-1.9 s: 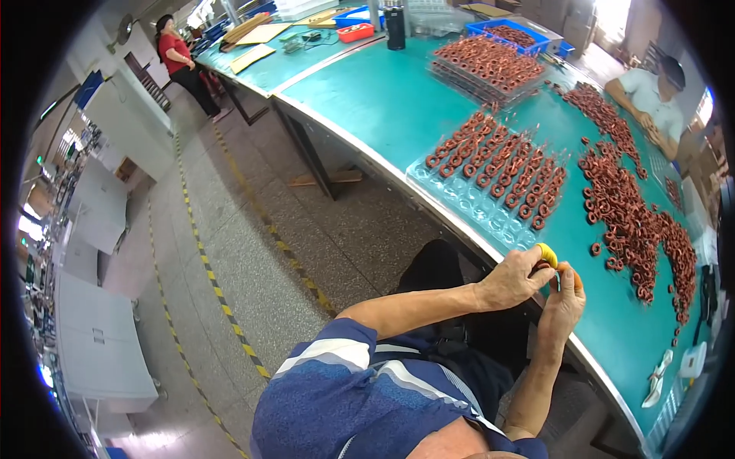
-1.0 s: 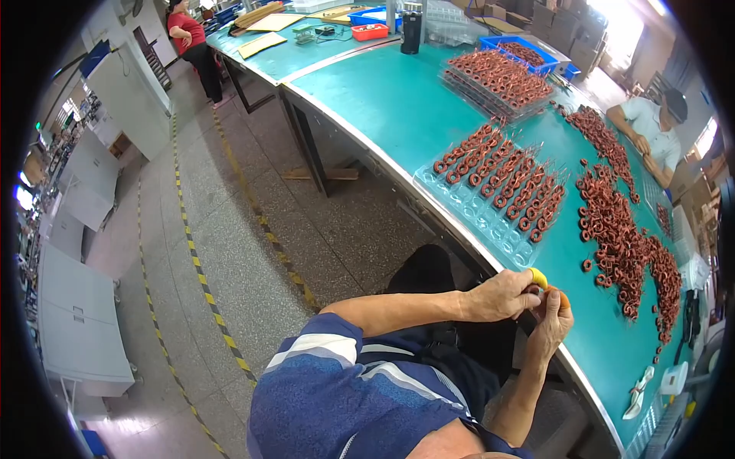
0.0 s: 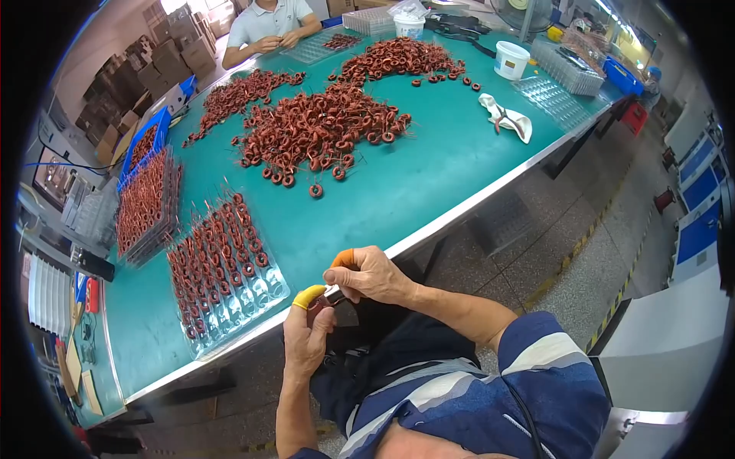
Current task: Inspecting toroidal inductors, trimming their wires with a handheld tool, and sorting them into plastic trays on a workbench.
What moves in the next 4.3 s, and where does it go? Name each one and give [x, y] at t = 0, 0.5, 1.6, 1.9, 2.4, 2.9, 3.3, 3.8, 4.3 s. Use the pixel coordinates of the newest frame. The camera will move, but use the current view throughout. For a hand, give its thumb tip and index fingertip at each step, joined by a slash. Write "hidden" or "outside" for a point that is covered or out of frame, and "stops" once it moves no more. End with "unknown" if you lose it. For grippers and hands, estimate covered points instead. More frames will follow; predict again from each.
copper-wound toroidal inductor: [319, 304] [312, 291] [331, 307] [329, 305] [326, 301] [322, 296] [319, 307] [309, 314] hidden
small metal trimming tool: [333, 294] [334, 287] hidden hidden hidden [330, 287] [329, 287] [319, 302] hidden
left hand: [327, 306]/[321, 287] [314, 287]/[324, 280] [344, 315]/[352, 291] [337, 321]/[355, 302] [331, 303]/[332, 287] [324, 297]/[325, 275] [323, 300]/[334, 291] [313, 309]/[319, 297] [225, 320]/[219, 317]
right hand: [327, 274]/[329, 281] [348, 275]/[341, 276] [357, 289]/[356, 300] [354, 299]/[352, 305] [353, 289]/[351, 288] [339, 279]/[334, 268] [342, 266]/[332, 276] [331, 278]/[327, 286] [352, 243]/[343, 248]

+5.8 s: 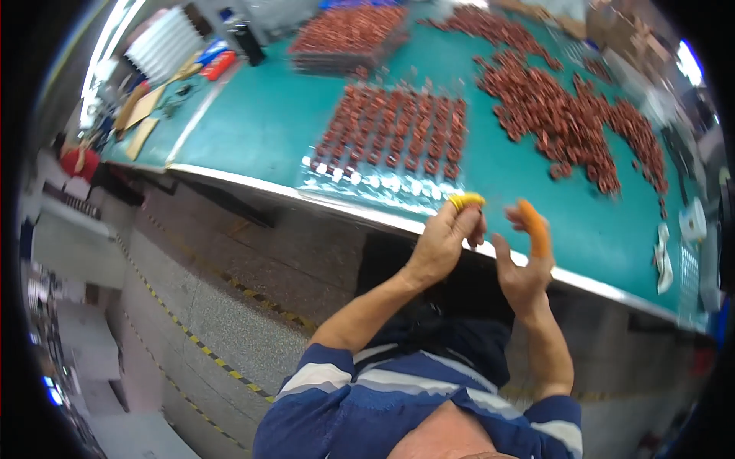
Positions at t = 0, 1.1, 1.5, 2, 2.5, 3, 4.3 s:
copper-wound toroidal inductor: [473, 208] [466, 230] [465, 240] [464, 236] [465, 260] [465, 245] [465, 254]
left hand: [475, 211]/[483, 205] [475, 237]/[479, 221] [477, 242]/[478, 235] [476, 244]/[480, 225] [472, 251]/[478, 254] [474, 249]/[480, 241] [451, 272]/[458, 256]
right hand: [495, 232]/[519, 200] [500, 237]/[499, 232] [494, 241]/[489, 237] [492, 238]/[482, 238] [498, 241]/[490, 235] [499, 249]/[492, 242] [481, 253]/[477, 258]

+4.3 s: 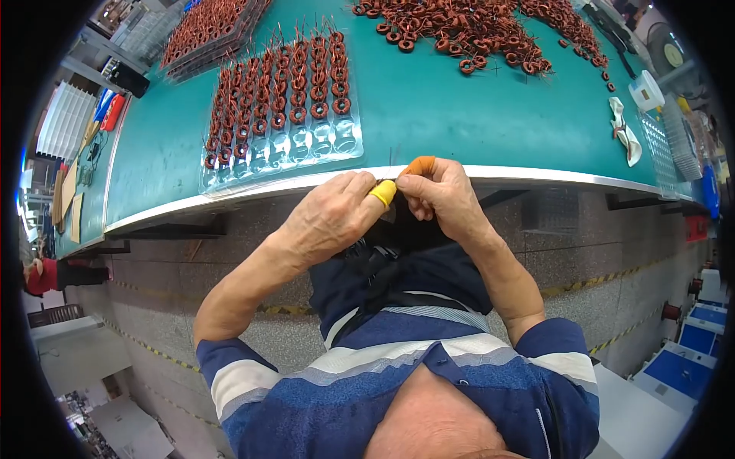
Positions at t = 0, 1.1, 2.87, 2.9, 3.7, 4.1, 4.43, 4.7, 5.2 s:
copper-wound toroidal inductor: [388, 186] [375, 177] [256, 142] [260, 139] [258, 146] stops
copper-wound toroidal inductor: hidden hidden hidden hidden hidden [464, 26] [403, 119] [389, 143] [387, 150]
left hand: [379, 210]/[378, 192] [382, 174]/[389, 168] [321, 208]/[324, 197] [323, 210]/[326, 200] [339, 219]/[344, 212] [359, 191]/[369, 180] [391, 117]/[412, 109] [377, 134]/[399, 135] [395, 156]/[397, 131]
right hand: [401, 179]/[402, 186] [396, 164]/[390, 154] [257, 120]/[260, 118] [258, 121]/[261, 118] [430, 56]/[439, 45] [456, 25]/[465, 9] [396, 141]/[391, 94] [412, 126]/[422, 74] [408, 124]/[400, 119]

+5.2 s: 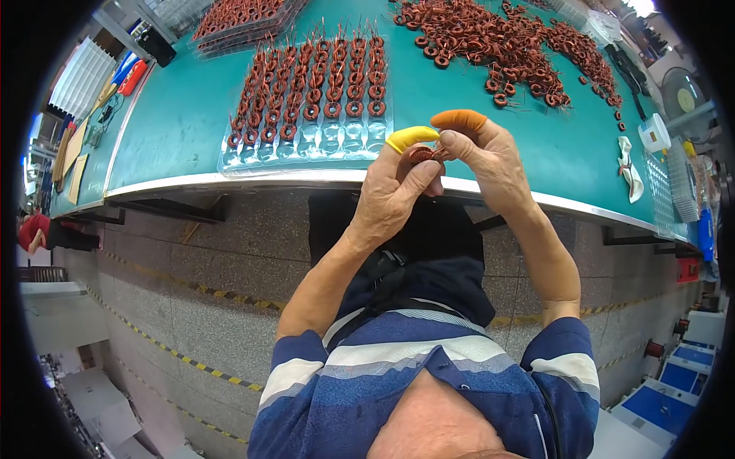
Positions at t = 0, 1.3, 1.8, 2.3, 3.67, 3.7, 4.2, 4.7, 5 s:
copper-wound toroidal inductor: [421, 156] [397, 150] [401, 166] [399, 171] [414, 190] [414, 190] [403, 181] [404, 191] [397, 191]
left hand: [430, 162]/[433, 140] [412, 152]/[411, 137] [412, 168]/[415, 157] [411, 173]/[415, 163] [415, 205]/[416, 181] [413, 207]/[416, 180] [409, 185]/[414, 169] [408, 186]/[416, 182] [403, 190]/[409, 181]
right hand: [445, 134]/[436, 129] [442, 137]/[433, 132] [445, 144]/[436, 148] [436, 150]/[428, 156] [434, 171]/[426, 182] [432, 173]/[425, 184] [430, 170]/[426, 174] [433, 167]/[420, 171] [442, 160]/[420, 174]

